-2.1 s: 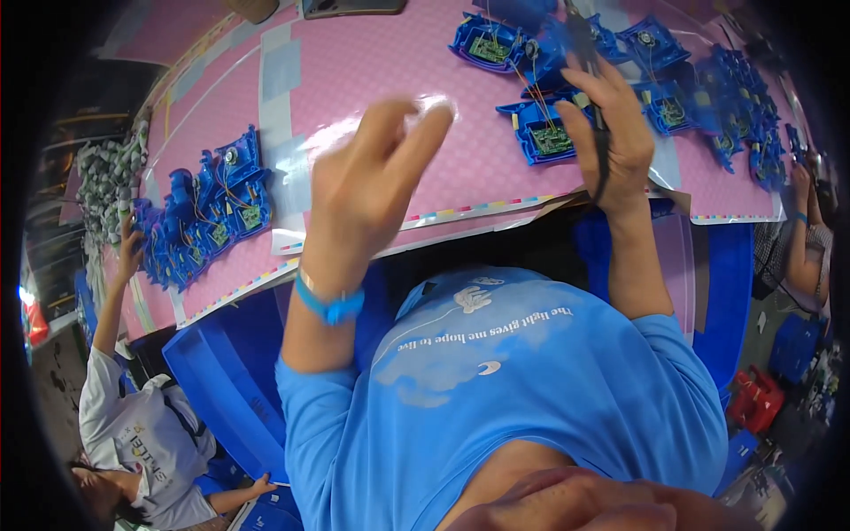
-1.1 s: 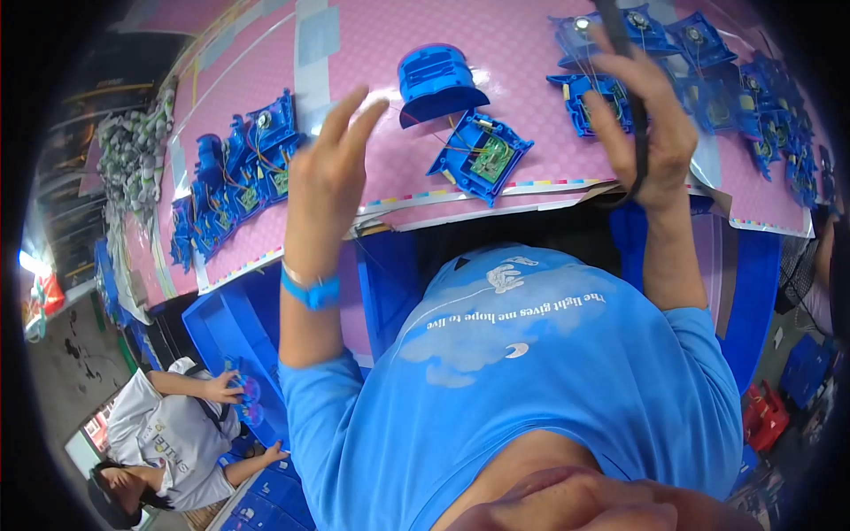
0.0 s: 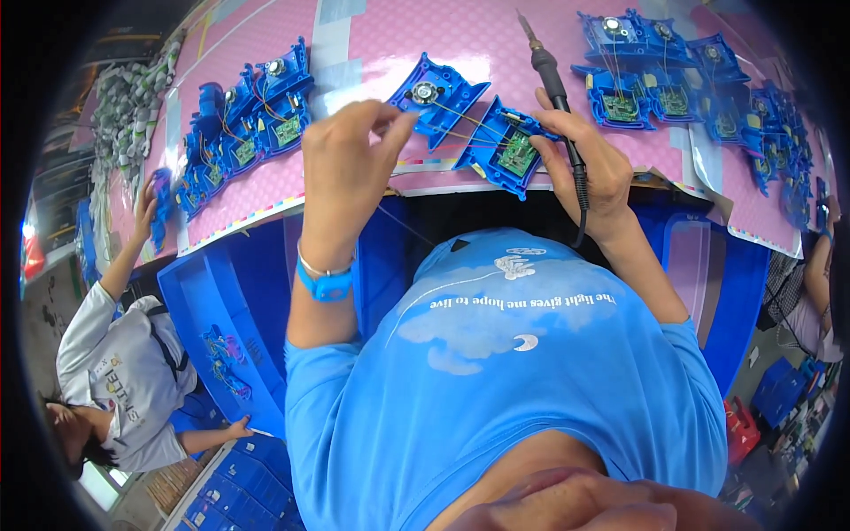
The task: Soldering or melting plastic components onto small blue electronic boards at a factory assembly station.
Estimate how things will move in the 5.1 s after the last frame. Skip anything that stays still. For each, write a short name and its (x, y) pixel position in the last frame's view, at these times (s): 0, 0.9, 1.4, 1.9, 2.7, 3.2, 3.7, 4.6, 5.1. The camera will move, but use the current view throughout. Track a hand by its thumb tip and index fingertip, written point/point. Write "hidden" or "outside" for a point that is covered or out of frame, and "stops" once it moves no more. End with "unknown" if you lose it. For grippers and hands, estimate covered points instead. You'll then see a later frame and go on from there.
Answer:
black soldering iron: (552, 82) (518, 130) (506, 136) (517, 126) (491, 131) (492, 128) stops
thin solder wire: hidden (402, 101) (402, 104) (398, 112) (400, 111) (409, 134) (419, 159) (415, 150) (411, 150)
left hand: (412, 121)/(402, 104) (390, 129)/(380, 104) (395, 133)/(381, 107) (383, 133)/(368, 109) (393, 124)/(375, 96) (414, 167)/(410, 150) (411, 138)/(409, 128) stops
right hand: (538, 138)/(543, 112) (569, 191)/(549, 163) (554, 185)/(532, 159) (574, 181)/(551, 151) (541, 168)/(519, 143) (546, 166)/(522, 143) (549, 168)/(527, 143) stops

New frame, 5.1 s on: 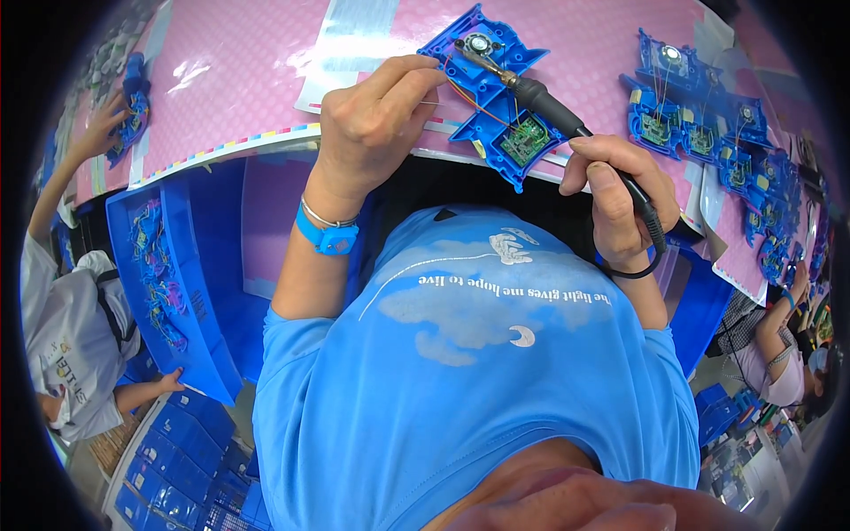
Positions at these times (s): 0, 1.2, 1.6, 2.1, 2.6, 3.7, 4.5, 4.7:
black soldering iron: (550, 109) (572, 118) (576, 113) (567, 114) (564, 111) (598, 109) (575, 117) (564, 115)
thin solder wire: (433, 104) (473, 108) (471, 109) (468, 110) (469, 109) (431, 117) (466, 112) (466, 110)
left hand: (431, 89)/(440, 80) (455, 87)/(471, 75) (467, 92)/(482, 78) (452, 83)/(469, 69) (452, 82)/(471, 70) (436, 113)/(443, 93) (448, 88)/(468, 73) (448, 87)/(469, 71)
right hand: (596, 171)/(577, 137) (615, 180)/(598, 153) (623, 182)/(606, 150) (615, 177)/(597, 147) (611, 167)/(592, 141) (639, 173)/(624, 145) (619, 184)/(601, 148) (608, 177)/(590, 143)

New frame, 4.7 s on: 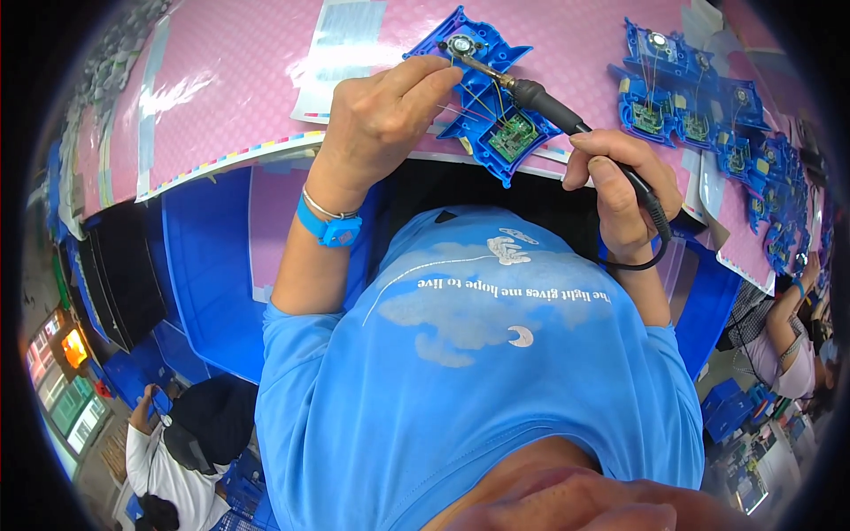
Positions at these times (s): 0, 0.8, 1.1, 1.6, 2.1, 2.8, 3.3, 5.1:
black soldering iron: (549, 109) (559, 106) (561, 104) (565, 104) (659, 101) (736, 139) (680, 76) (564, 118)
blue wired toy shell with speaker and board: (483, 97) (483, 97) (483, 97) (483, 97) (493, 97) (261, 65) stops
blue wired toy shell with speaker and board: (649, 81) (649, 81) (649, 81) (649, 81) (649, 81) (649, 81) (619, 80) (510, 82)
blue wired toy shell with speaker and board: (697, 94) (697, 94) (697, 94) (697, 94) (697, 94) (697, 94) (684, 88) (589, 44)
thin solder wire: (454, 112) (451, 104) (446, 99) (436, 92) (466, 134) hidden hidden (451, 48)
left hand: (435, 90)/(454, 72) (448, 89)/(456, 72) (451, 84)/(455, 70) (443, 79)/(452, 68) (449, 140)/(479, 116) (422, 76)/(474, 58) (563, 63)/(600, 61) (438, 70)/(433, 35)
right hand: (597, 168)/(577, 134) (609, 163)/(589, 137) (612, 162)/(590, 137) (616, 168)/(596, 134) (690, 172)/(680, 135) (726, 131)/(736, 116) (658, 99)/(670, 77) (591, 181)/(583, 158)

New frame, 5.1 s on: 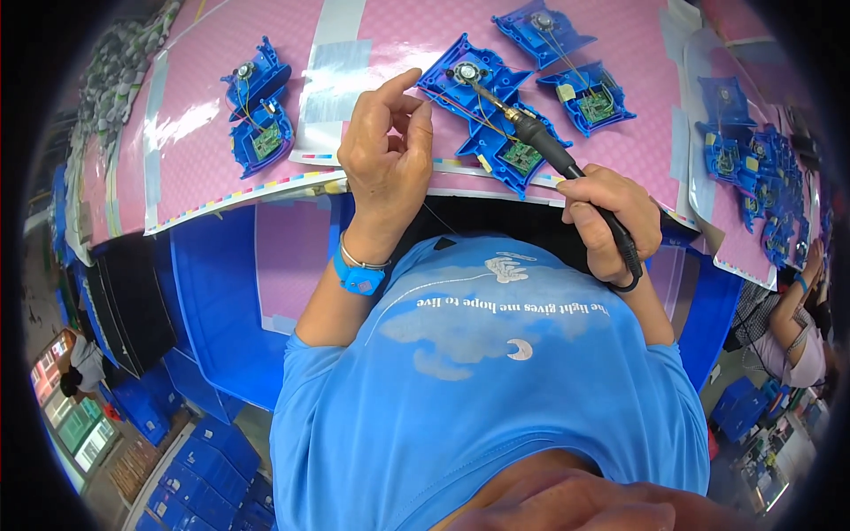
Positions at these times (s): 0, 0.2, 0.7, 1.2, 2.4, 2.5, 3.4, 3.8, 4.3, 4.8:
black soldering iron: (546, 146) (539, 143) (555, 141) (526, 131) (540, 130) (534, 129) (531, 130) (543, 128) (549, 137) (548, 133)
thin solder wire: (436, 85) (435, 89) (436, 86) (430, 93) hidden hidden (436, 134) (450, 132) (468, 130) (467, 130)
left hand: (425, 107)/(418, 74) (427, 105)/(421, 79) (419, 99)/(407, 69) (416, 103)/(402, 70) (430, 121)/(441, 105) (434, 119)/(438, 109) (436, 118)/(438, 106) (436, 117)/(447, 102) (453, 120)/(462, 104) (454, 123)/(463, 103)
right hand: (576, 205)/(567, 184) (570, 201)/(560, 181) (591, 205)/(578, 180) (569, 184)/(553, 162) (582, 191)/(567, 169) (580, 187)/(564, 162) (574, 182)/(557, 157) (585, 186)/(572, 165) stops

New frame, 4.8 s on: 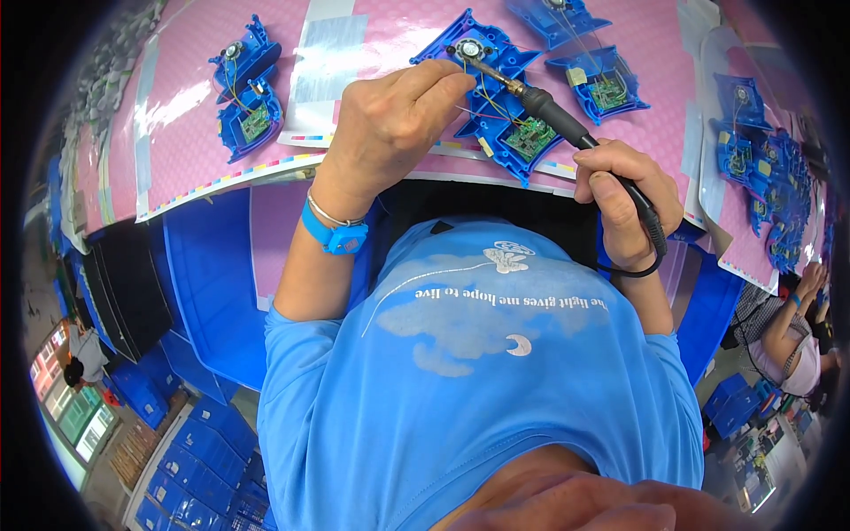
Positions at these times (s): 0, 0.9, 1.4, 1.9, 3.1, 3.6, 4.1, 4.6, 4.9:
black soldering iron: (556, 118) (571, 115) (565, 118) (557, 120) (576, 115) (576, 115) (577, 115) (612, 107) (649, 110)
thin solder wire: (467, 110) (462, 107) (467, 113) (462, 112) (454, 100) (456, 101) (456, 101) (455, 138) hidden
left hand: (454, 102)/(464, 82) (455, 102)/(465, 81) (456, 95)/(465, 80) (455, 101)/(465, 80) (458, 92)/(464, 76) (457, 89)/(466, 77) (454, 90)/(465, 77) (463, 145)/(475, 118) (452, 110)/(484, 91)
right hand: (595, 180)/(583, 156) (610, 184)/(598, 159) (608, 183)/(596, 160) (596, 181)/(583, 158) (614, 183)/(602, 160) (614, 184)/(602, 157) (618, 190)/(606, 154) (649, 182)/(637, 152) (681, 189)/(672, 158)

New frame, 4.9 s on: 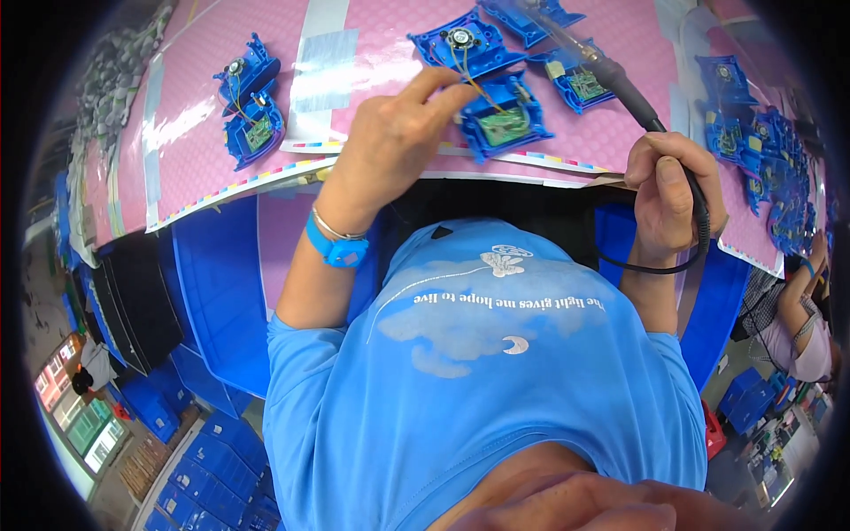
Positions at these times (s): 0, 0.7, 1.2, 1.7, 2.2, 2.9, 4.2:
black soldering iron: (624, 90) (650, 60) (592, 63) (583, 92) (545, 118) (538, 114) (525, 101)
blue wired toy shell with speaker and board: (483, 85) (262, 79) stops
blue wired toy shell with speaker and board: (560, 48) (560, 48) (516, 77) (483, 97) stops
left hand: (442, 112)/(470, 92) (427, 120)/(463, 82) (483, 98)/(502, 77) (412, 84)/(414, 50) (450, 69)/(438, 37) (446, 70)/(439, 44) (422, 73)/(408, 36)
right hand: (664, 163)/(652, 134) (636, 91)/(641, 68) (584, 111)/(586, 81) (603, 167)/(596, 135) (582, 180)/(570, 151) (575, 173)/(561, 145) (573, 149)/(555, 122)

